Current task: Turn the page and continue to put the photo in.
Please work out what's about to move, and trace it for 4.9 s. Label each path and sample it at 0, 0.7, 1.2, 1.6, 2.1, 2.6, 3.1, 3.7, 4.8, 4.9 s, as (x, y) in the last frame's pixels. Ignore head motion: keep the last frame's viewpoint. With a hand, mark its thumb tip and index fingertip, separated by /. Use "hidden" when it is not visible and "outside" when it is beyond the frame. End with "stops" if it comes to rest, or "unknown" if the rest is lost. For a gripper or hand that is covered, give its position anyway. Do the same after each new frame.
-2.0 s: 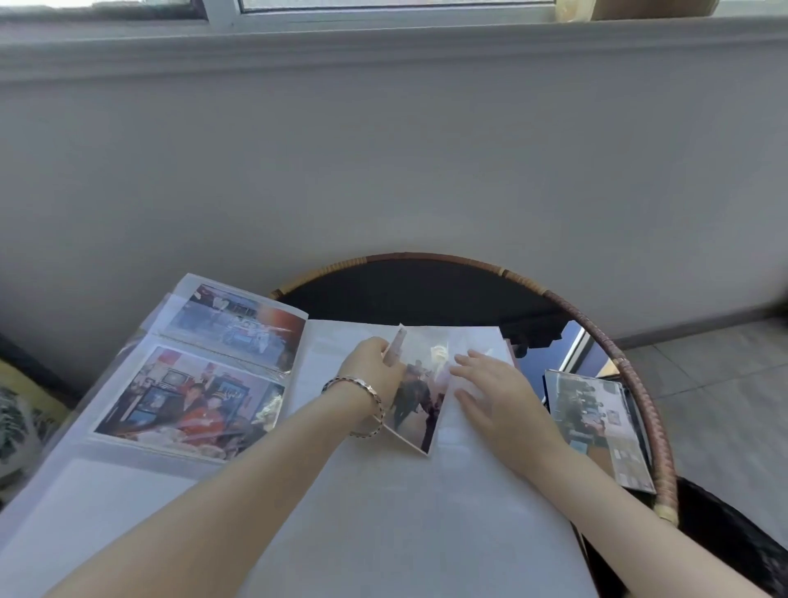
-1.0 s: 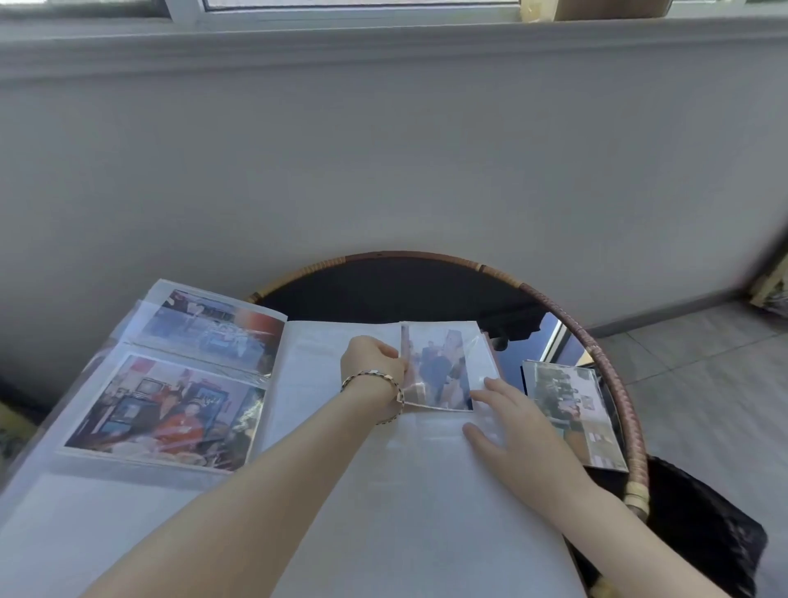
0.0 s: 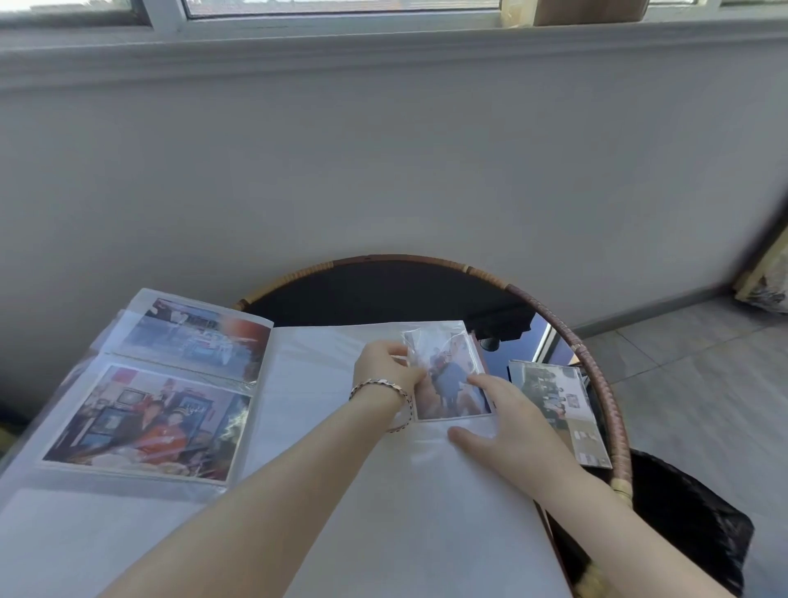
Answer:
indoor group photo with wooden desk: (561, 409) (561, 409) (564, 413) (554, 391) (189, 405) outside outside outside outside outside
large photo album with plastic sleeves: (244, 456) (244, 456) (244, 456) (244, 456) (244, 456) (217, 507) (216, 508) (199, 518) (187, 513) (186, 516)
left hand: (424, 367)/(420, 356) (422, 373)/(421, 361) (421, 385)/(423, 363) (415, 386)/(421, 377) (208, 350)/(181, 327) outside outside outside outside outside
right hand: (448, 420)/(460, 363) (471, 422)/(472, 362) (551, 448)/(537, 407) (587, 427)/(568, 400) (339, 393)/(314, 337) (13, 559)/outside outside outside outside outside

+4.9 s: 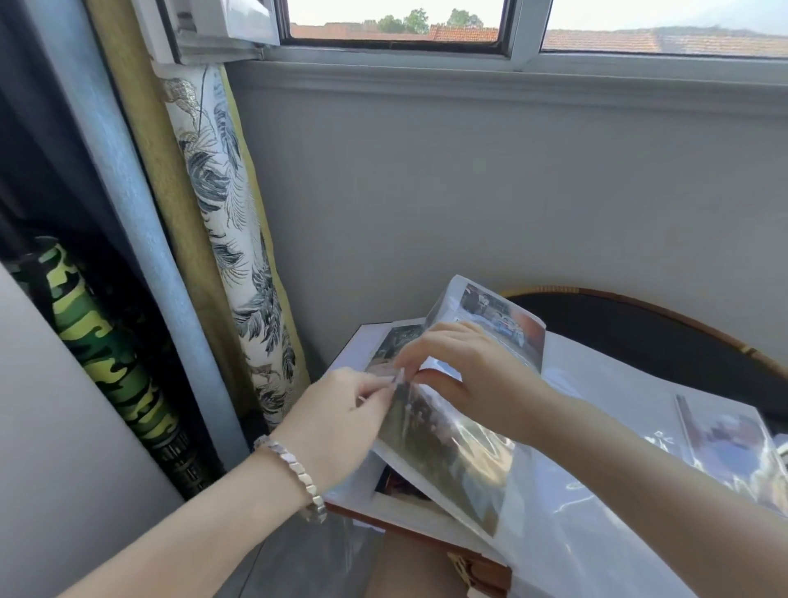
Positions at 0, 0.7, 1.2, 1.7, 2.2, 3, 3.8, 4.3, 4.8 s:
indoor group photo with wooden desk: (443, 450) (444, 463) (443, 472) (444, 476) (454, 480) (469, 478) stops
photo of two people in dark coats: hidden hidden hidden hidden hidden hidden outside outside (727, 482)
left hand: (391, 376)/(394, 407) (373, 441)/(395, 413) (361, 432)/(369, 420) (354, 435)/(365, 419) (358, 431)/(369, 414) (468, 450)/(472, 403) (675, 488)/(660, 453) (695, 492)/(658, 464) (658, 455)/(675, 452)
right hand: (408, 370)/(393, 364) (413, 390)/(384, 395) (404, 387)/(371, 403) (397, 403)/(374, 405) (403, 404)/(385, 407) (513, 452)/(493, 440) outside outside (765, 576)/(726, 502)

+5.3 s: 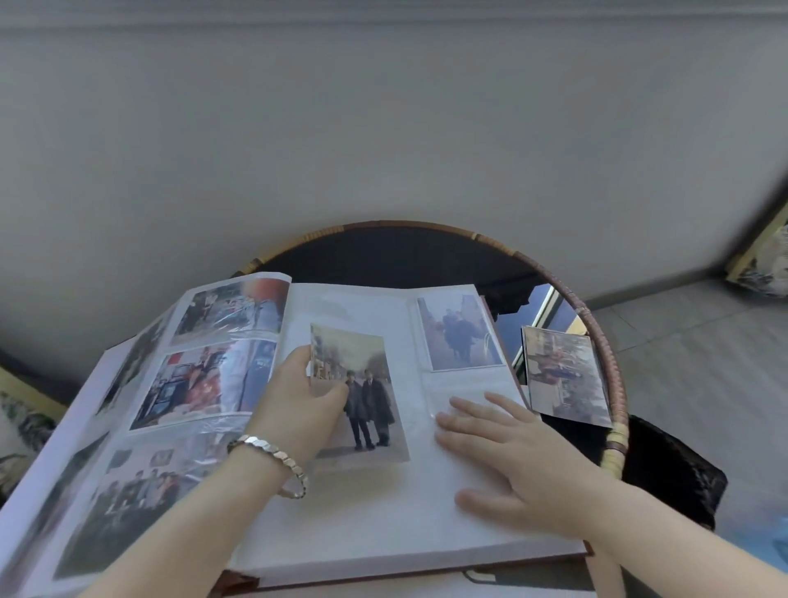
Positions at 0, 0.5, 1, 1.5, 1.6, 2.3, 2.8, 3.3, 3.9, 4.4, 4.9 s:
photo of two people in dark coats: (355, 397) (352, 420) (354, 431) (410, 440) (419, 439) (440, 458) (444, 457) (473, 459) (489, 457) (491, 453) (496, 458)
left hand: (342, 380)/(348, 365) (343, 402)/(344, 383) (347, 408)/(355, 394) (389, 413)/(390, 410) (397, 412)/(391, 403) (417, 416)/(410, 413) (401, 416)/(393, 442) (424, 424)/(423, 451) (436, 419)/(441, 456) (467, 436)/(450, 406) (462, 430)/(456, 440)
right hand: (449, 479)/(431, 437) (447, 468)/(445, 450) (457, 455)/(457, 378) (463, 452)/(457, 378) (457, 435)/(458, 378) (475, 437)/(463, 394) (508, 443)/(497, 404) (510, 444)/(499, 401) (514, 444)/(500, 402) stops

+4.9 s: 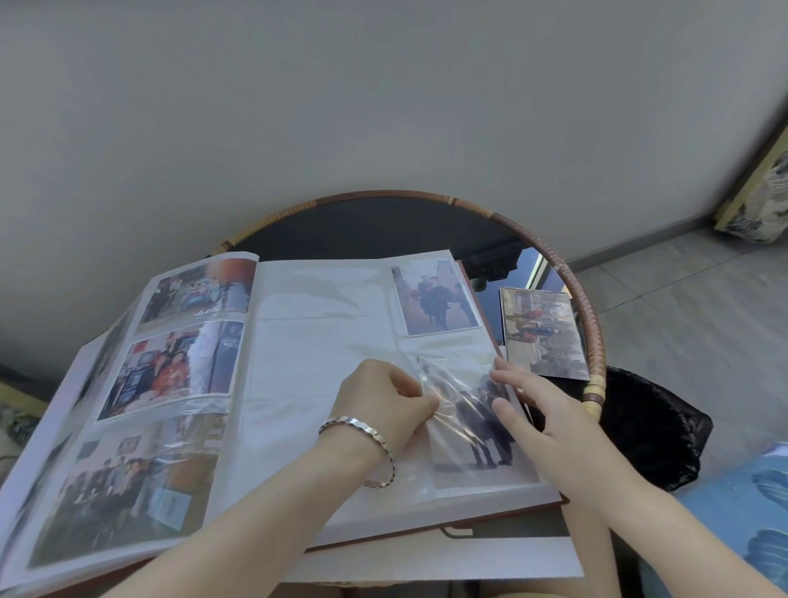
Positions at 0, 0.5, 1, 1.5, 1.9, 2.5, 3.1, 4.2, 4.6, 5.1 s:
wide photo of people on horseback: (544, 333) (544, 333) (546, 331) (434, 313) (436, 280) (444, 271) (406, 281) (311, 285) (302, 283) (293, 282)
left hand: (437, 394)/(431, 404) (429, 414)/(426, 414) (420, 363)/(409, 381) (400, 286)/(382, 280) (371, 265)/(362, 264) (369, 291)/(346, 262) (357, 296)/(353, 279) (356, 348)/(333, 300) stops
right hand: (490, 398)/(479, 365) (492, 399)/(479, 358) (536, 357)/(525, 311) (459, 331)/(442, 330) (456, 298)/(468, 266) (466, 273)/(471, 244) (430, 285)/(430, 261) (379, 282)/(372, 291) (363, 283)/(371, 283) (367, 276)/(364, 285)

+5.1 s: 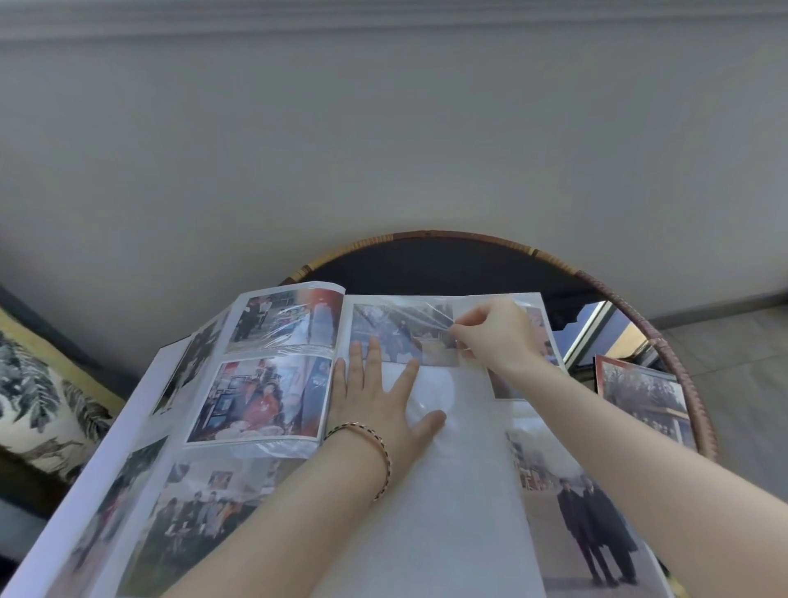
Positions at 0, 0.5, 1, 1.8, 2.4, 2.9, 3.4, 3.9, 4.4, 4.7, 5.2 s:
small photo of a dark-clothed rider: (523, 353) (523, 353) (523, 353) (548, 356) hidden hidden hidden hidden hidden hidden hidden
wide photo of people on horseback: (404, 334) (364, 327) stops
outdoor group photo with railing: (646, 402) (646, 402) (669, 417) (738, 399) (689, 369) (651, 359) (577, 363) (549, 373) (557, 372) (534, 363) (516, 349)
large photo album with plastic sleeves: (320, 444) (320, 444) (320, 444) (337, 441) (336, 457) (316, 441) (320, 449) (316, 437) stops
left hand: (438, 403)/(416, 347) (437, 403)/(416, 347) (440, 397)/(417, 351) (597, 413)/(562, 405) (525, 384)/(502, 388) (372, 385)/(368, 324) (487, 373)/(436, 320) (466, 361)/(442, 325) (454, 355)/(448, 348) (441, 354)/(438, 365) (443, 344)/(441, 358)
right hand: (453, 325)/(449, 334) (517, 353)/(510, 325) (658, 454)/(636, 417) (754, 430)/(728, 369) (677, 374)/(669, 337) (653, 358)/(658, 318) (605, 356)/(578, 371) (578, 360)/(561, 364) (584, 356)/(570, 360) (557, 337)/(541, 352) (555, 331)/(556, 353)

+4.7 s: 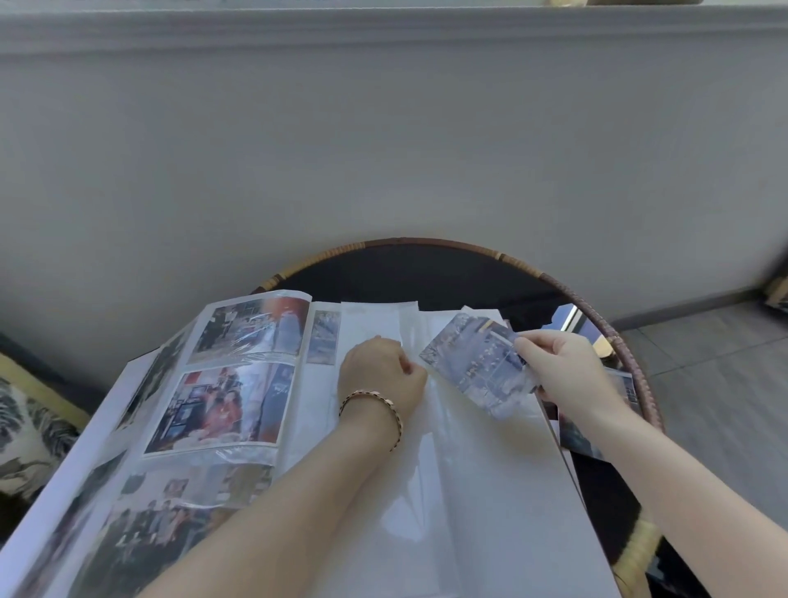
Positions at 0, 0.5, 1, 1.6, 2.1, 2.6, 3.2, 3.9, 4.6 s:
outdoor group photo with railing: (481, 363) (468, 350) (471, 338) (462, 340) (442, 325) (405, 331) (399, 339) (382, 339) (378, 343)
left hand: (405, 358)/(403, 369) (406, 348)/(404, 362) (403, 342)/(405, 358) (402, 344)/(402, 356) (400, 340)/(405, 355) (407, 341)/(406, 359) (381, 359)/(353, 330) (354, 369)/(353, 315) (363, 386)/(347, 309)
right hand: (512, 337)/(498, 353) (511, 331)/(514, 353) (510, 329)/(514, 348) (503, 325)/(496, 336) (485, 324)/(479, 345) (446, 359)/(426, 369) (428, 337)/(418, 329) (412, 340)/(415, 341) (476, 354)/(476, 330)

